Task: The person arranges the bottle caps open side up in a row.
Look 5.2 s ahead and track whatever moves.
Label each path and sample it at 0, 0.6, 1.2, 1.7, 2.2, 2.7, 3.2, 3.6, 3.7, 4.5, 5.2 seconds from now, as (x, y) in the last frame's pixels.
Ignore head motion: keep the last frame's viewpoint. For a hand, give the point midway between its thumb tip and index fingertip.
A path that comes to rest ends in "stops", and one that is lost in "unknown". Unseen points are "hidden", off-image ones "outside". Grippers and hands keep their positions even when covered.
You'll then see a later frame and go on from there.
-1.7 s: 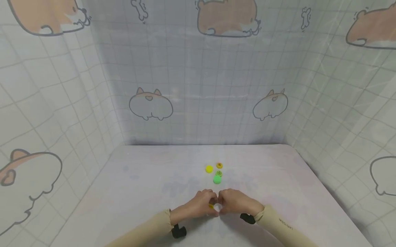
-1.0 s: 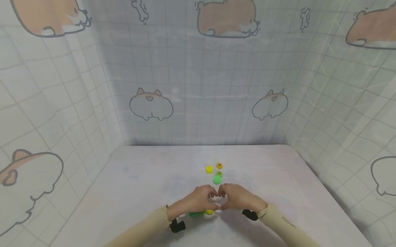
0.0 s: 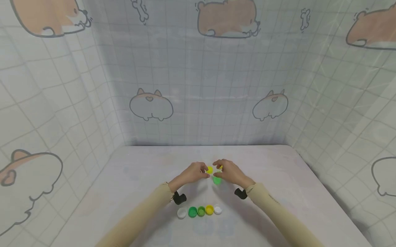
bright yellow bottle cap: (210, 169) (209, 169) (209, 170) (210, 171) (209, 176) (211, 177) (209, 175) (210, 178) (213, 178) (230, 204) (226, 210)
left hand: (203, 175) (203, 172) (203, 174) (205, 175) (204, 179) (204, 181) (203, 178) (206, 182) (207, 182) (224, 209) (220, 215)
right hand: (209, 172) (205, 172) (205, 174) (206, 174) (205, 178) (207, 180) (205, 176) (206, 182) (208, 182) (227, 207) (222, 214)

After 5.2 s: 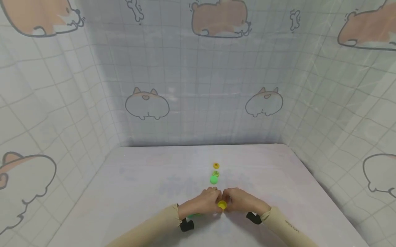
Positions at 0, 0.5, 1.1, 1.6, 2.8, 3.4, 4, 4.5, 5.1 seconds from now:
mint green bottle cap: (213, 179) (213, 179) (213, 179) (212, 174) (211, 168) (212, 162) (210, 170) (211, 172) (226, 178)
left hand: (217, 209) (211, 184) (203, 173) (205, 177) (206, 172) (206, 165) (205, 173) (206, 176) (220, 183)
right hand: (218, 208) (215, 184) (208, 174) (207, 177) (206, 171) (208, 166) (205, 173) (206, 176) (222, 183)

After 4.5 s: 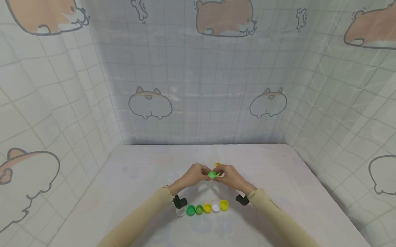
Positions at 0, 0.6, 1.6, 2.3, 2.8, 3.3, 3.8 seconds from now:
mint green bottle cap: (212, 175) (228, 182) (231, 201) stops
left hand: (207, 178) (221, 187) (224, 207) (226, 204) (215, 180) (208, 172) (210, 173)
right hand: (208, 178) (224, 186) (227, 205) (227, 204) (223, 182) (220, 174) (214, 173)

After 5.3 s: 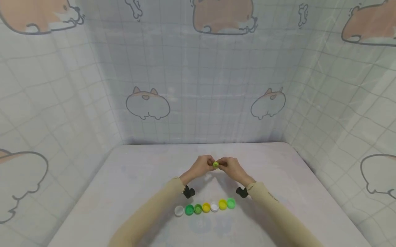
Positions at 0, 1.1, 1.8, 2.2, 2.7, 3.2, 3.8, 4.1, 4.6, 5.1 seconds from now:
lime green printed bottle cap: (215, 165) (219, 171) (232, 179) (245, 189) (245, 197) (243, 199) (244, 200) (243, 204) stops
left hand: (211, 168) (214, 174) (227, 182) (241, 192) (241, 203) (238, 206) (240, 203) (234, 193) (220, 179) (212, 165)
right hand: (211, 166) (214, 175) (228, 183) (243, 193) (243, 201) (241, 202) (241, 200) (237, 189) (230, 177) (219, 166)

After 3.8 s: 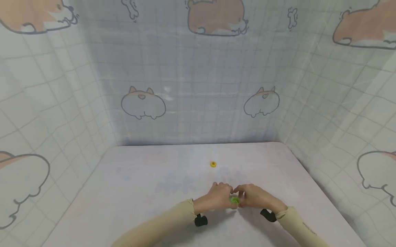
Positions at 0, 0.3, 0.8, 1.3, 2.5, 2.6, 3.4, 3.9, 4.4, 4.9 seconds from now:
golden yellow printed bottle cap: (213, 164) (213, 164) (213, 164) (213, 164) (213, 165) (214, 164) (213, 162) (210, 163) (211, 166) (219, 171)
left hand: (230, 203) (224, 193) (212, 180) (205, 165) (206, 167) (207, 166) (206, 158) (206, 165) (206, 168) (213, 175)
right hand: (232, 200) (228, 189) (222, 177) (212, 167) (209, 167) (209, 165) (209, 161) (206, 165) (207, 169) (215, 175)

